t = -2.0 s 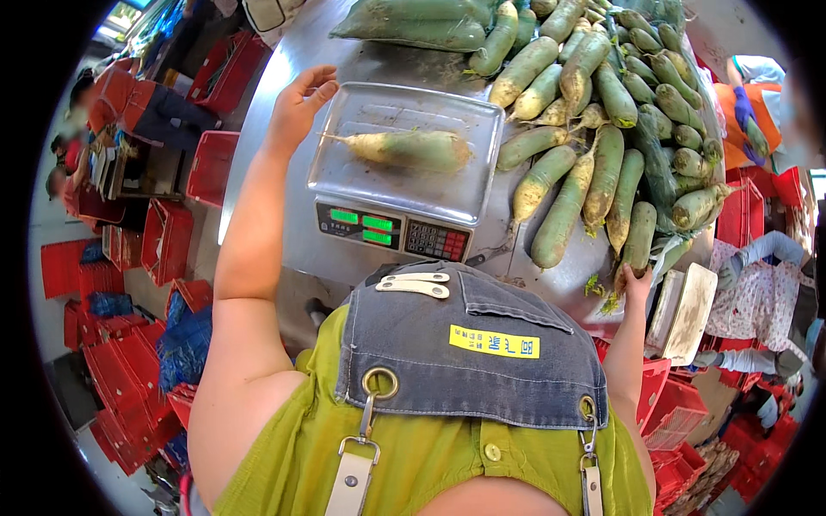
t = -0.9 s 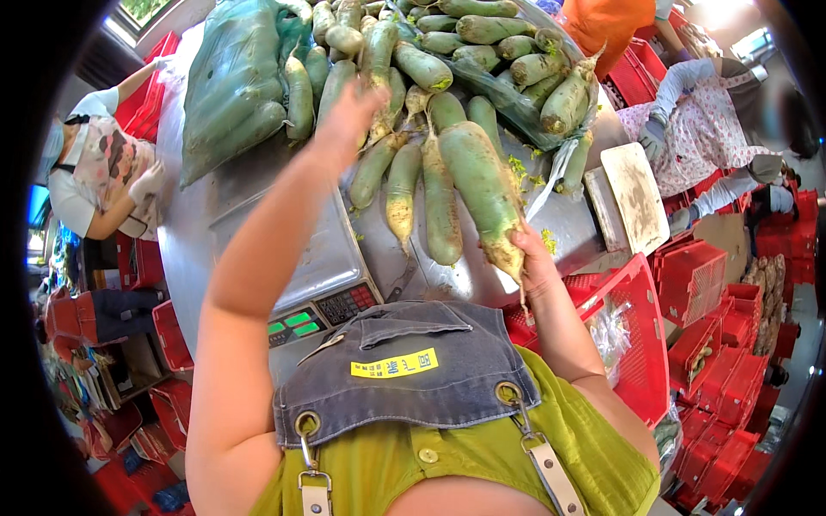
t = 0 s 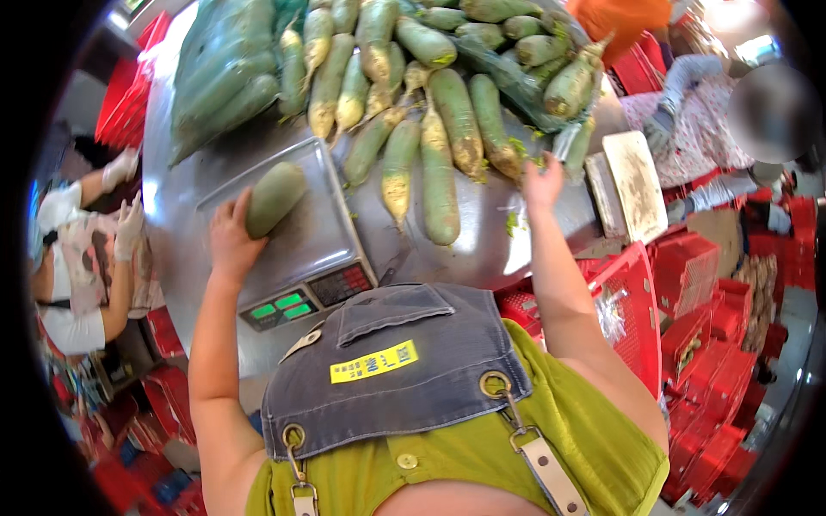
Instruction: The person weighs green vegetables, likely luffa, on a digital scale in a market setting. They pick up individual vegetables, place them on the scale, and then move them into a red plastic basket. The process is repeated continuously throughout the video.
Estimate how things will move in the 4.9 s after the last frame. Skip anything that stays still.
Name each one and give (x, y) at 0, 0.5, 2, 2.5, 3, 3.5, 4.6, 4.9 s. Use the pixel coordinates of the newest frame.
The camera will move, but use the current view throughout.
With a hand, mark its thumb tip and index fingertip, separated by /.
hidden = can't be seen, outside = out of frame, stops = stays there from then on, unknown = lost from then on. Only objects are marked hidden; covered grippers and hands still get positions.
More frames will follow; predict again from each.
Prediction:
green radish: (272, 200) (344, 7) stops
green radish: (578, 144) (580, 146) (348, 161) (271, 223) (266, 225) (277, 216) (176, 231) (182, 229)
left hand: (260, 239)/(247, 187) (204, 225)/(194, 210) (361, 166)/(360, 134) (259, 227)/(251, 195) (227, 226)/(218, 204) (275, 256)/(263, 205) (190, 230)/(175, 229) (201, 237)/(181, 235)
right hand: (531, 162)/(548, 156) (566, 148)/(569, 156) (406, 263)/(399, 209) (455, 236)/(444, 225) (475, 219)/(470, 207) (470, 225)/(465, 212) (442, 260)/(441, 242) (441, 283)/(441, 266)

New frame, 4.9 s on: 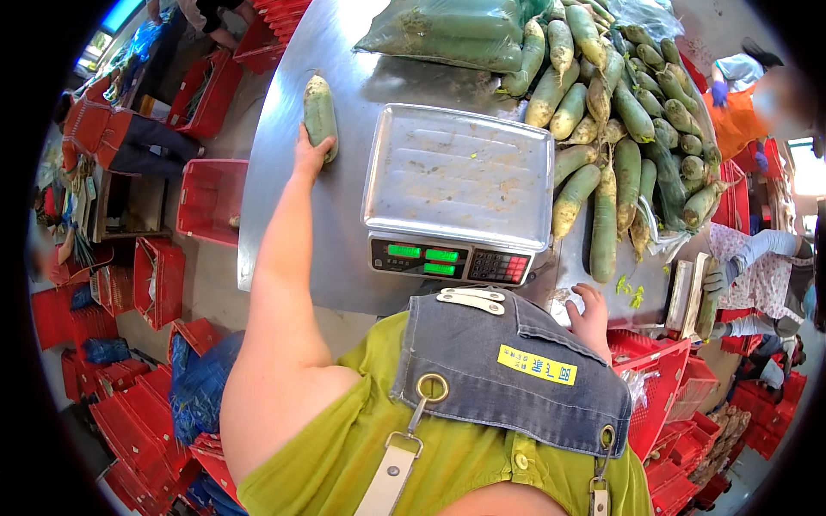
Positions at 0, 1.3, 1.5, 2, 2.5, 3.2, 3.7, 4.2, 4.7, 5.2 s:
green radish: (320, 117) (367, 103) stops
long green radish: (604, 223) (609, 209) (625, 221) (535, 159) (485, 172) (478, 145) (607, 63) (667, 87) hidden hidden
dirt-stained green radish: (627, 184) (627, 184) (627, 184) (627, 184) (627, 184) (627, 184) (629, 182) (624, 175) (609, 197) (609, 197)
long-rooted green radish: (702, 204) (702, 204) (702, 204) (702, 204) (702, 204) (702, 204) (702, 204) (702, 204) (700, 198) (577, 188)
left hand: (330, 138)/(302, 123) (321, 212)/(328, 222) (402, 205)/(406, 212) (518, 190)/(509, 145) (470, 156)/(459, 115) (429, 181)/(435, 133) (605, 71)/(589, 59) (584, 204)/(580, 195) (567, 219)/(570, 216) (595, 188)/(582, 172)
right hand: (571, 303)/(576, 290) (590, 241)/(599, 226) (624, 242)/(604, 233) (593, 252)/(599, 222) (609, 265)/(612, 248) (601, 269)/(606, 252) (617, 226)/(626, 217) (594, 199)/(617, 198) (688, 198)/(697, 211) (595, 254)/(602, 215)

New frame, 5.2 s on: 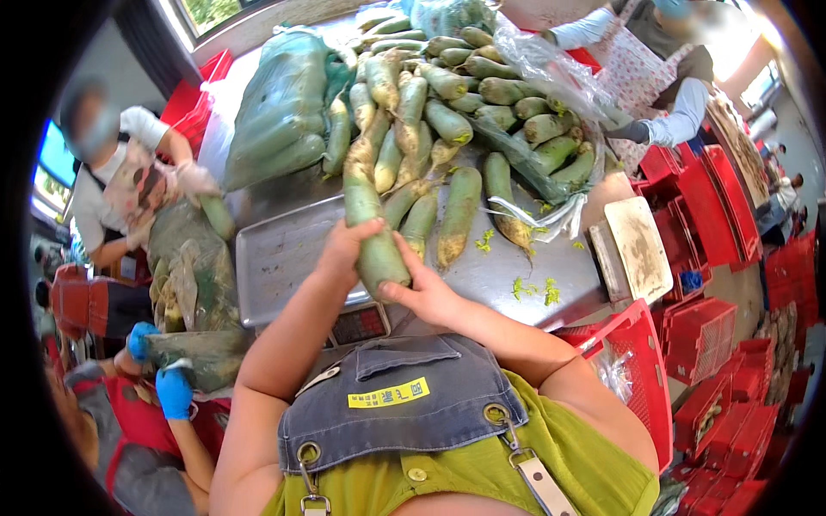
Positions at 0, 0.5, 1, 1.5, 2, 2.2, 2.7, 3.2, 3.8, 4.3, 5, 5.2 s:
long-rooted green radish: (372, 230) (322, 234) (312, 235) (310, 239) (322, 234) (315, 233) (391, 94) (388, 82) stops
green radish: hidden hidden hidden hidden hidden hidden hidden hidden (563, 137) (546, 182) (294, 244) (309, 250)
left hand: (375, 221)/(375, 213) (289, 275)/(295, 227) (268, 235)/(269, 224) (258, 240)/(257, 232) (281, 273)/(270, 234) (299, 270)/(291, 247) (415, 141)/(412, 119) (211, 204)/(197, 225) (221, 214)/(225, 214) (292, 232)/(305, 228) (295, 268)/(288, 233) (306, 267)/(299, 235)
right hand: (392, 280)/(398, 241) (464, 274)/(454, 253) (497, 281)/(490, 262) (480, 281)/(478, 249) (476, 287)/(478, 262) (475, 287)/(479, 263) (542, 187)/(549, 176) (526, 140)/(543, 122) (545, 134)/(563, 119) (580, 213)/(582, 206) (422, 296)/(425, 276) (439, 308)/(443, 289)

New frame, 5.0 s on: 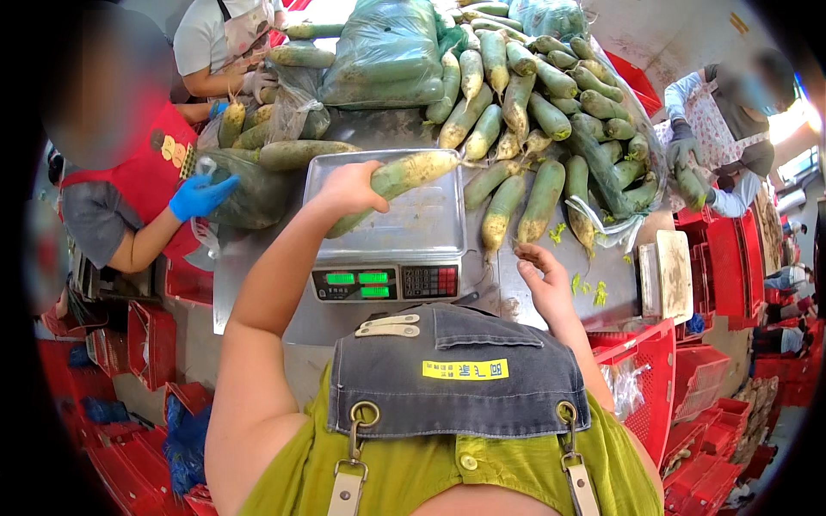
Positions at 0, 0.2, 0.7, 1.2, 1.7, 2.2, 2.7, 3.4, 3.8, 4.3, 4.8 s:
green radish: (391, 184) (397, 196) (385, 203) (397, 197) (562, 213) (612, 290) (616, 247) stops
curved green radish: (578, 203) (578, 203) (578, 203) (578, 203) (578, 203) (578, 203) (577, 193) (588, 186) (593, 190) (614, 192) (690, 229)
left hand: (385, 210)/(379, 173) (389, 213)/(384, 180) (327, 174)/(322, 181) (354, 222)/(352, 184) (514, 272)/(516, 220) (502, 268)/(504, 252) (506, 232)/(485, 219) (582, 218)/(572, 203) (580, 231)/(576, 204) (564, 227)/(573, 210) (498, 221)/(476, 210)
right hand: (518, 266)/(520, 249) (532, 281)/(536, 264) (563, 278)/(567, 264) (543, 278)/(548, 263) (538, 238)/(532, 226) (590, 297)/(607, 294) (567, 234)/(589, 222) (564, 253)/(586, 230) (565, 262)/(592, 231) (594, 252)/(609, 227) (687, 233)/(683, 239)

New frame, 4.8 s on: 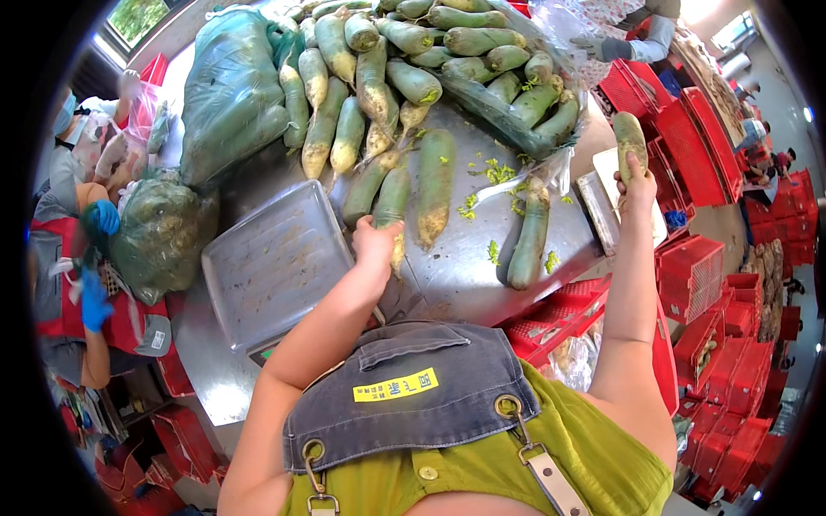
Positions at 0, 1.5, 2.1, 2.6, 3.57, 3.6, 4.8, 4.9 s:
digital scale: (281, 268) (281, 268) (281, 268) (281, 268) (412, 283) (414, 280) (453, 276) (453, 276)
dirt-stained green radish: (435, 184) (375, 134) (307, 49) stops
leafy-topped green radish: (539, 67) (543, 66) (547, 76) (470, 194) (537, 305) (539, 303) (581, 256) (578, 256)
small green radish: (366, 188) (366, 188) (366, 188) (366, 188) (366, 188) (366, 188) (433, 161) (432, 160)
left hand: (396, 225)/(372, 221) (372, 133)/(378, 132) (269, 223)/(258, 209) (256, 320)/(268, 314) (364, 328)/(367, 314) (366, 326)/(369, 311) (415, 181)/(416, 155) (417, 181)/(419, 155)
right hand: (629, 153)/(627, 160) (536, 76)/(557, 73) (567, 80)/(563, 81) (520, 206)/(491, 199) (583, 330)/(551, 308) (585, 331)/(553, 309) (599, 303)/(577, 272) (596, 304)/(575, 270)

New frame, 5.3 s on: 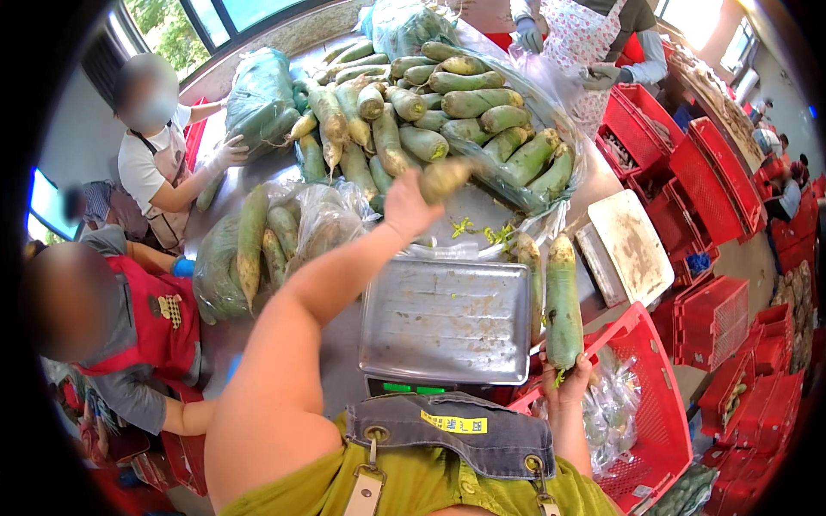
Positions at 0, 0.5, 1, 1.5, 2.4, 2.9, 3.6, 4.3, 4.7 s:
digital scale: (447, 325) (447, 325) (447, 325) (447, 325) (405, 345) (286, 357) (240, 366) stops
green radish: (529, 284) (529, 284) (529, 284) (529, 284) (529, 284) (529, 284) (529, 284) (535, 267) (259, 288)
leafy-topped green radish: (563, 303) (563, 303) (559, 298) (557, 301) (516, 305) (439, 317) (263, 356) (236, 353) (209, 371)
plastic bag of radishes: (277, 245) (277, 245) (293, 229) (306, 217) stops
left hand: (435, 198)/(414, 169) (361, 205)/(354, 183) (362, 283)/(350, 252) (310, 272)/(315, 247) (356, 374)/(364, 370) (236, 389)/(241, 383) (249, 355)/(269, 331) (223, 344)/(213, 321) (201, 347)/(210, 334)
right hand: (583, 356)/(567, 324) (586, 354)/(566, 330) (588, 345)/(568, 325) (586, 349)/(566, 329) (546, 331)/(528, 320) (475, 360)/(463, 322) (320, 396)/(300, 345) (534, 277)/(529, 277) (268, 347)/(279, 310)

